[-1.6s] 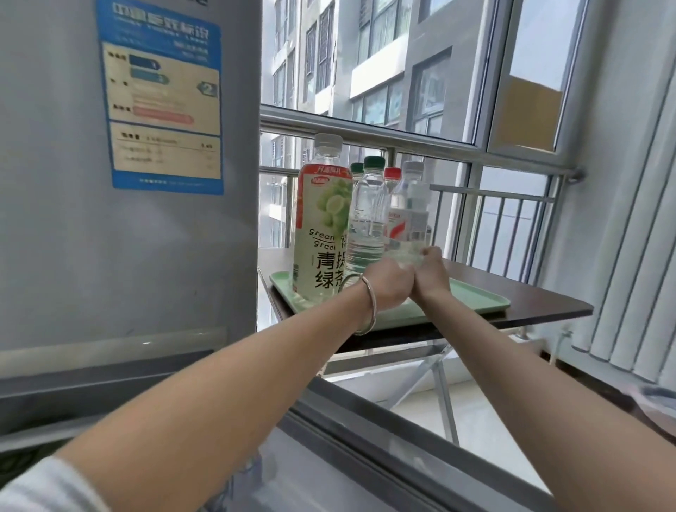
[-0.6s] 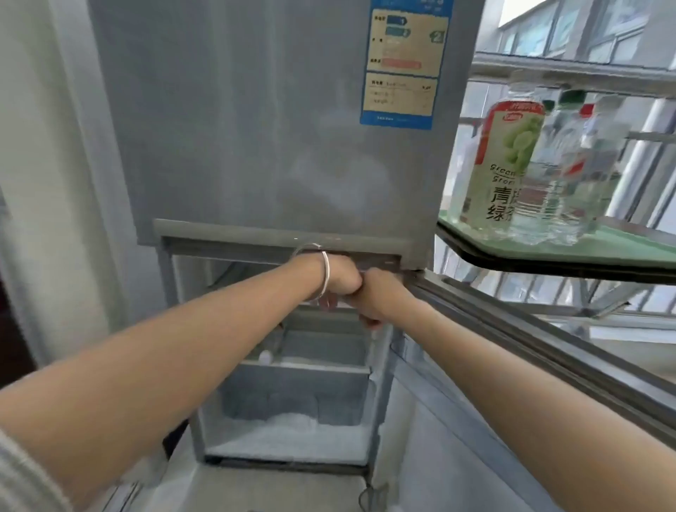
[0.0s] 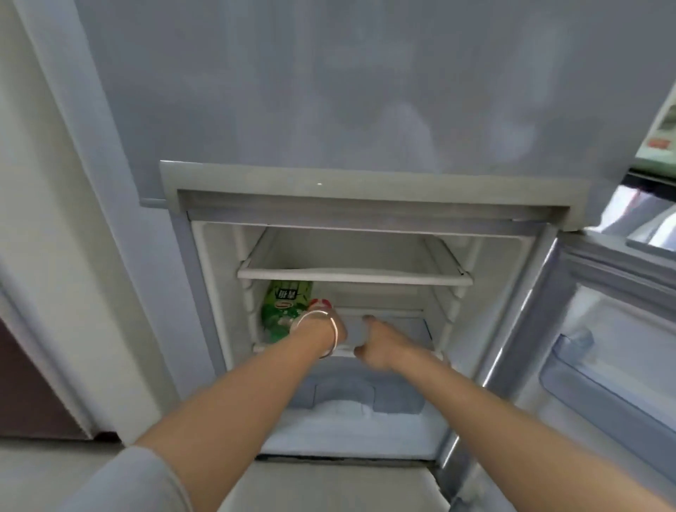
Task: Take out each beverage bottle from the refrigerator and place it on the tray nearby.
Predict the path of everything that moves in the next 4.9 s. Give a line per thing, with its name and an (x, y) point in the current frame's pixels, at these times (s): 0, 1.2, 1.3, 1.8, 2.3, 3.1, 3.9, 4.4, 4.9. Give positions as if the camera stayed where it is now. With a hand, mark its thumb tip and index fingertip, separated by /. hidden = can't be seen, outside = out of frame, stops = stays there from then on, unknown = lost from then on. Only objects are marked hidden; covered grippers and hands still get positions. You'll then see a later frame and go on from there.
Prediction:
Wahaha water bottle with red and white label: (320, 308) (355, 363) (393, 361) outside outside outside stops
left hand: (330, 332)/(325, 327) (389, 269)/(375, 261) (448, 237)/(421, 241) unknown
right hand: (352, 354)/(359, 327) (394, 386)/(394, 330) (402, 407)/(390, 341) outside outside outside (357, 335)/(360, 335) (355, 346)/(350, 332) (348, 352)/(342, 344)

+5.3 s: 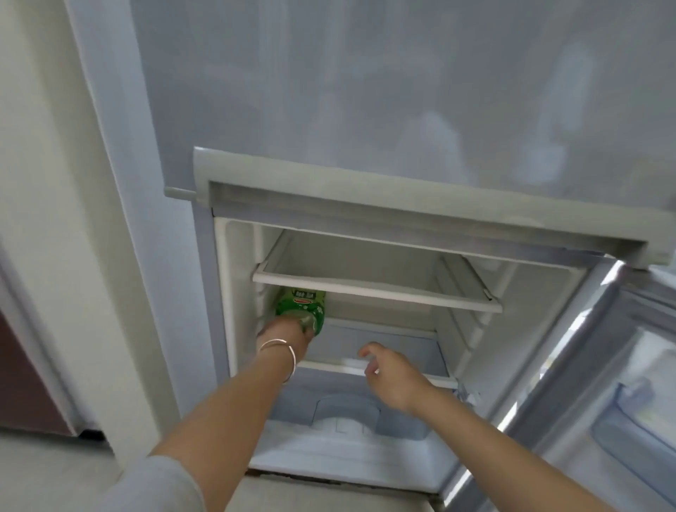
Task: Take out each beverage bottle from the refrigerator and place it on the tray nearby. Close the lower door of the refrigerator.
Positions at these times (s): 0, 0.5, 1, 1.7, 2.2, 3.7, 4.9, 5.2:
green plum tea bottle: (300, 310) (329, 342) (494, 345) outside outside outside stops
gray lower refrigerator door: (607, 417) (607, 417) (607, 417) (607, 417) (607, 417) outside (581, 500) (460, 450)
left hand: (308, 325)/(297, 341) (340, 307)/(314, 313) (623, 219)/(538, 220) unknown
right hand: (371, 370)/(359, 355) (397, 382)/(384, 358) (491, 380)/(511, 315) outside outside outside unknown

